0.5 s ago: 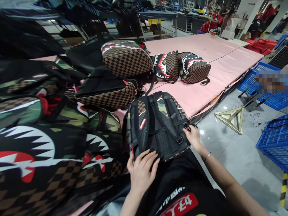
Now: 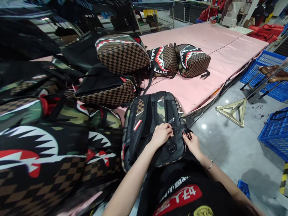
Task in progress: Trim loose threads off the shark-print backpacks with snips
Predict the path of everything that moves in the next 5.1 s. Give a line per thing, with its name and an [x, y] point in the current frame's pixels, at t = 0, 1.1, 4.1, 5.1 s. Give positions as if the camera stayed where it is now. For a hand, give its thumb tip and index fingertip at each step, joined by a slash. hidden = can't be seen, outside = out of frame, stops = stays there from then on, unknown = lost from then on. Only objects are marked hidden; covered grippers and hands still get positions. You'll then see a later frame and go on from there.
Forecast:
red-handled thread snips: [189, 136] [201, 129] [196, 107] hidden
shark-print backpack with camo and checkered straps: [154, 130] [163, 135] [148, 114] [131, 114]
left hand: [173, 133]/[172, 134] [158, 149]/[146, 139] [117, 146]/[112, 135] [101, 109]/[105, 101]
right hand: [184, 136]/[185, 138] [195, 129]/[197, 131] [185, 108]/[185, 100] [169, 139]/[165, 129]

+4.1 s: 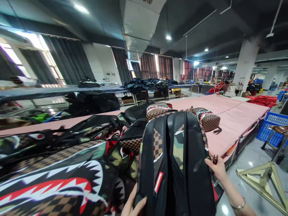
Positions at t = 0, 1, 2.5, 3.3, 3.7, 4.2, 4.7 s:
red-handled thread snips: [215, 160] hidden hidden hidden [181, 145] [177, 148] [180, 148]
shark-print backpack with camo and checkered straps: [175, 163] [170, 159] [176, 158] [171, 163] [168, 174] [167, 175] [168, 176]
left hand: [144, 196]/[140, 183] [169, 153]/[170, 149] [156, 129]/[161, 126] [162, 177]/[163, 167] [151, 154]/[154, 145] [161, 148]/[164, 147] [157, 145]/[159, 148]
right hand: [205, 161]/[205, 153] [189, 200]/[187, 182] [191, 151]/[189, 146] [199, 124]/[199, 122] [183, 151]/[181, 142] [180, 153]/[177, 146] [182, 152]/[181, 147]

